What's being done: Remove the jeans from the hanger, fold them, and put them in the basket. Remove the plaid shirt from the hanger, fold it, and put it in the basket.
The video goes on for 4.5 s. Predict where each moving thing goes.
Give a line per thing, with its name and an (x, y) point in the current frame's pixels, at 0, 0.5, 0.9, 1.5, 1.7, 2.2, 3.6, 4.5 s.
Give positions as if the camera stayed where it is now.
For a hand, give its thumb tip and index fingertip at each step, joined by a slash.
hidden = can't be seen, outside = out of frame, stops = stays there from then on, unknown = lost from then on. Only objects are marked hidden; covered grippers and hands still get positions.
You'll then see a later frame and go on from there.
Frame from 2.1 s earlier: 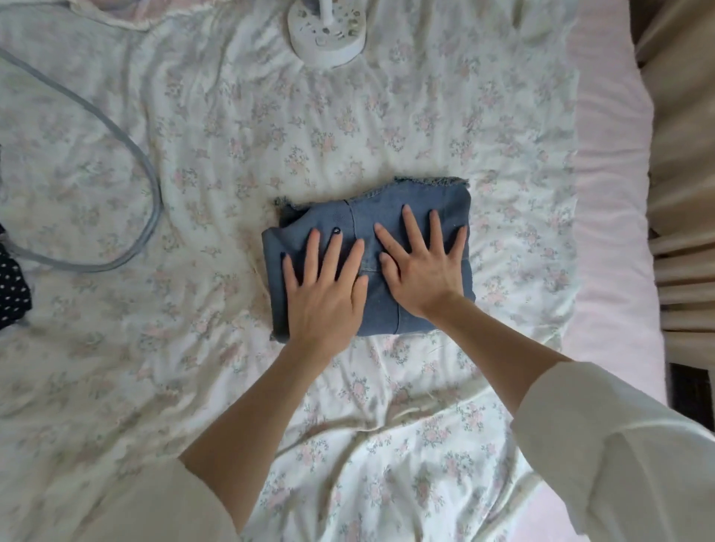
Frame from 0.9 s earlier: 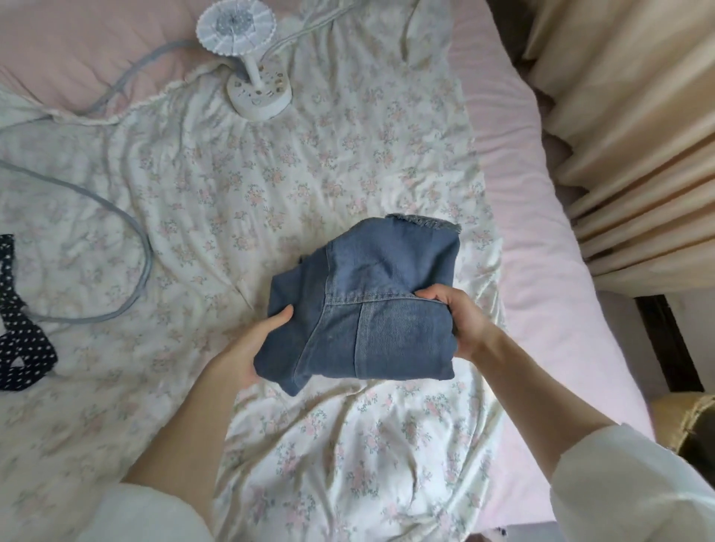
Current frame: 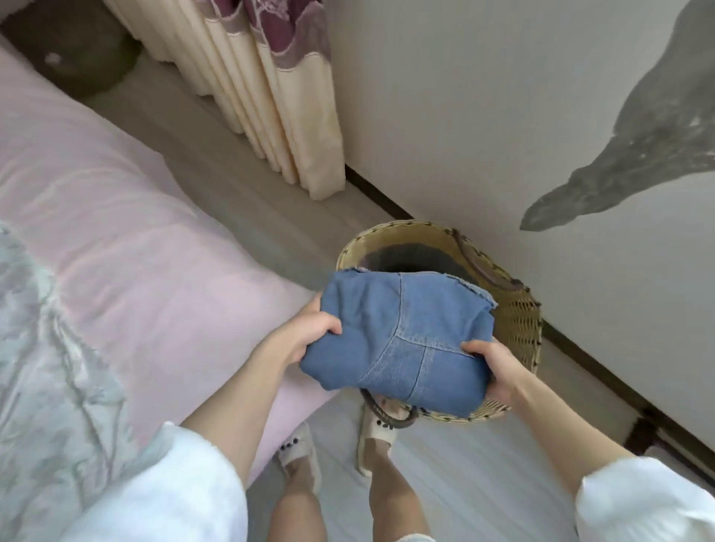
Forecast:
folded blue jeans: (402, 339) (415, 325) (413, 316) (406, 317) (418, 315) (495, 356) hidden hidden
left hand: (342, 328)/(352, 294) (381, 293)/(375, 299) (399, 317)/(401, 295) (392, 338)/(397, 303) (401, 329)/(403, 300) (622, 273)/(621, 224) unknown
right hand: (457, 344)/(454, 330) (449, 338)/(457, 328) (422, 338)/(432, 315) (413, 342)/(423, 311) (429, 344)/(435, 323) (653, 311)/(638, 294) unknown

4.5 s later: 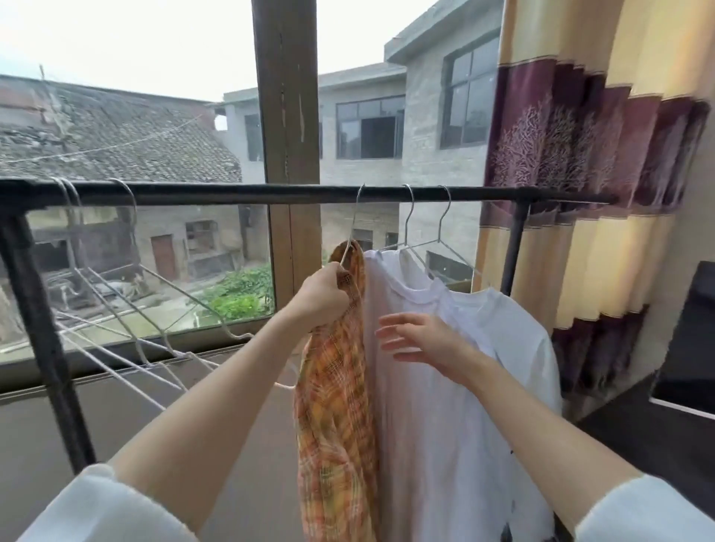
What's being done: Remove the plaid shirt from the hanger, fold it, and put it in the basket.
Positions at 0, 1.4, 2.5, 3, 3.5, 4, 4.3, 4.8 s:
orange plaid shirt: (333, 402) (293, 409) (289, 409) (277, 416) (268, 422) stops
white wire hanger: (345, 257) (284, 254) stops
left hand: (337, 295)/(347, 274) (303, 329)/(307, 327) (319, 317)/(310, 330) (302, 319)/(297, 327) (309, 322)/(294, 316) (294, 307)/(288, 317) (291, 309)/(288, 317) (283, 316)/(280, 327)
right hand: (399, 329)/(377, 324) (330, 320)/(333, 322) (314, 337)/(312, 346) (325, 306)/(306, 277) (300, 304)/(292, 306) (300, 307)/(296, 305) (304, 303)/(295, 302) (324, 299)/(317, 297)

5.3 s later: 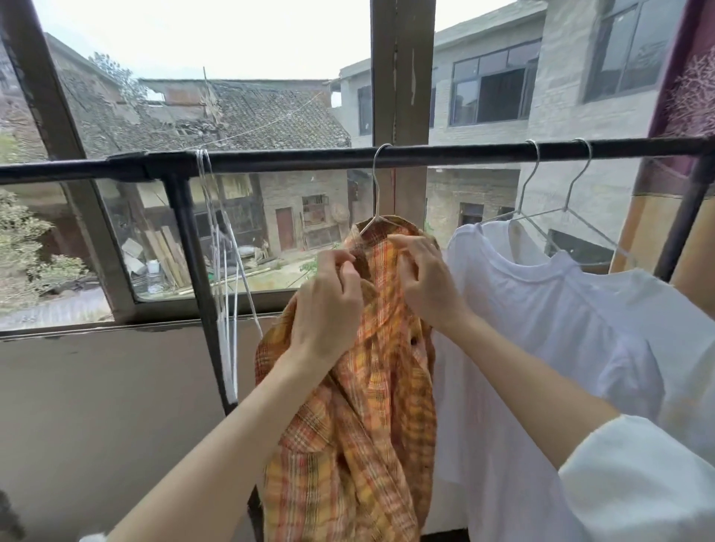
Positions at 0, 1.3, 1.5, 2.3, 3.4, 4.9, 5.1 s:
orange plaid shirt: (357, 391) (343, 388) (374, 391) (380, 368) (370, 354) outside outside
white wire hanger: (377, 221) (382, 263) (405, 272) (440, 268) (477, 244) (486, 279) hidden
left hand: (354, 259)/(356, 257) (300, 278)/(306, 279) (364, 312)/(352, 306) (402, 243)/(380, 226) (362, 233)/(358, 221) (257, 420)/(264, 409) outside
right hand: (400, 257)/(389, 234) (390, 227)/(389, 202) (398, 236)/(396, 197) (433, 219)/(425, 218) (486, 207)/(474, 209) (298, 472)/(291, 479) outside

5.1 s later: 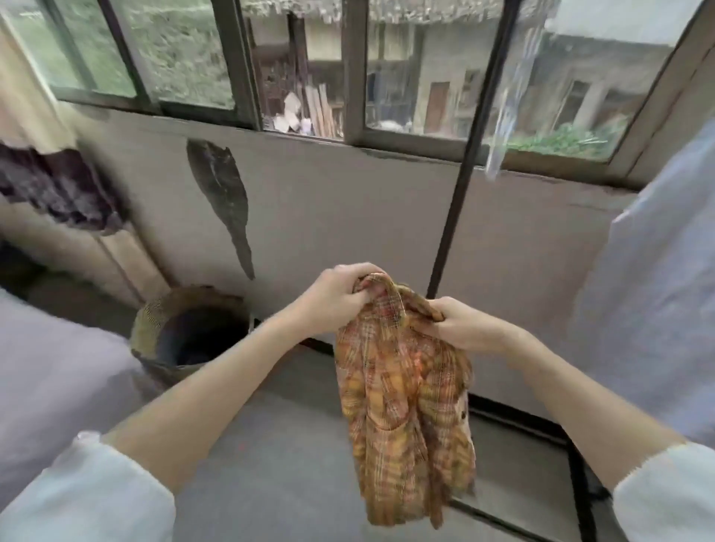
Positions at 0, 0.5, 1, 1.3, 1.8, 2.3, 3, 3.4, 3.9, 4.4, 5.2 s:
orange plaid shirt: (400, 402) (21, 419) outside outside outside outside outside outside outside outside outside
left hand: (379, 285)/(391, 284) outside outside outside outside outside outside outside outside outside outside
right hand: (408, 318)/(399, 325) (84, 309)/(92, 316) outside outside outside outside outside outside outside outside outside

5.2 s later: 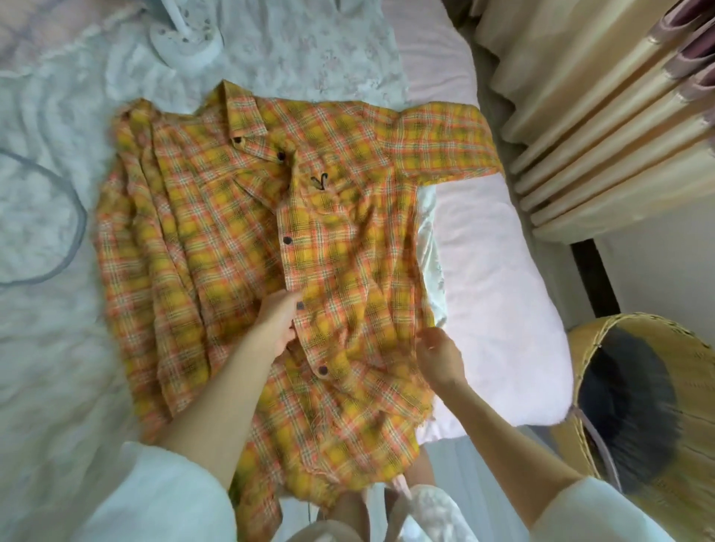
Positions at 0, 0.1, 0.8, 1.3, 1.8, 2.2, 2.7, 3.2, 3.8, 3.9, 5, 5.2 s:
orange plaid shirt: (279, 279) (278, 285) (294, 272) (296, 270) (304, 276) (303, 274) (309, 258) (331, 218) (349, 213) (324, 234) (258, 273) (269, 275)
left hand: (307, 289)/(299, 288) (313, 300)/(301, 304) (323, 305)/(312, 322) (361, 368)/(361, 377) (368, 375)/(354, 372) (349, 347)/(319, 337) (412, 223)/(394, 194) (450, 186)/(452, 176) (341, 106)/(375, 123) (277, 103)/(322, 119) (136, 241)/(119, 242) (148, 283)/(140, 292)
right hand: (421, 339)/(412, 336) (422, 354)/(418, 365) (484, 349)/(478, 347) (491, 347)/(480, 341) (455, 385)/(449, 395) (474, 378)/(478, 382) (487, 235)/(483, 233) (524, 143)/(496, 141) (432, 113)/(424, 100) (372, 153)/(367, 123) (240, 247)/(230, 218) (217, 274)/(210, 251)

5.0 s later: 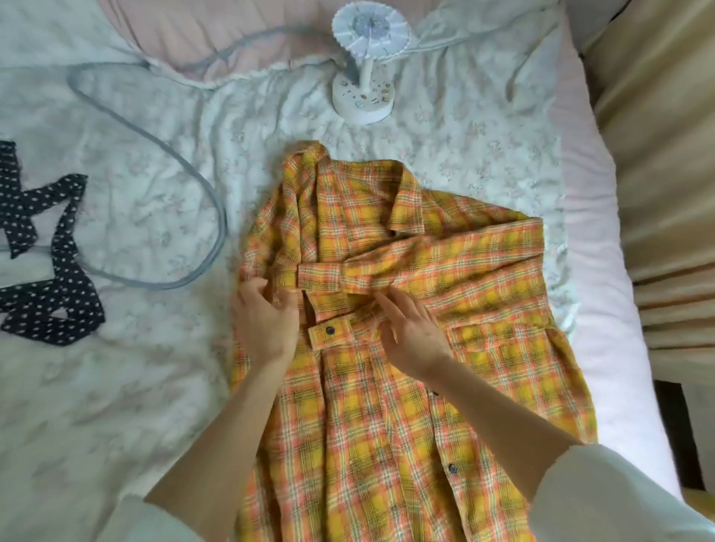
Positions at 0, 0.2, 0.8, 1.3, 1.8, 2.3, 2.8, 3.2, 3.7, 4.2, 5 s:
orange plaid shirt: (397, 358) (403, 360) (401, 384) (416, 403) (418, 409) (422, 409) (423, 417) (420, 411) (425, 430) (421, 426) (402, 379)
left hand: (285, 287)/(264, 281) (272, 328)/(257, 332) (292, 395)/(272, 376) (380, 529)/(369, 476) outside/(399, 511) (377, 534)/(385, 533) outside outside outside outside (367, 286)/(349, 277)
right hand: (383, 322)/(377, 286) (352, 344)/(346, 314) (376, 476)/(376, 486) (422, 516)/outside (497, 507)/(485, 505) (518, 529)/(509, 516) outside outside outside outside (471, 300)/(457, 309)

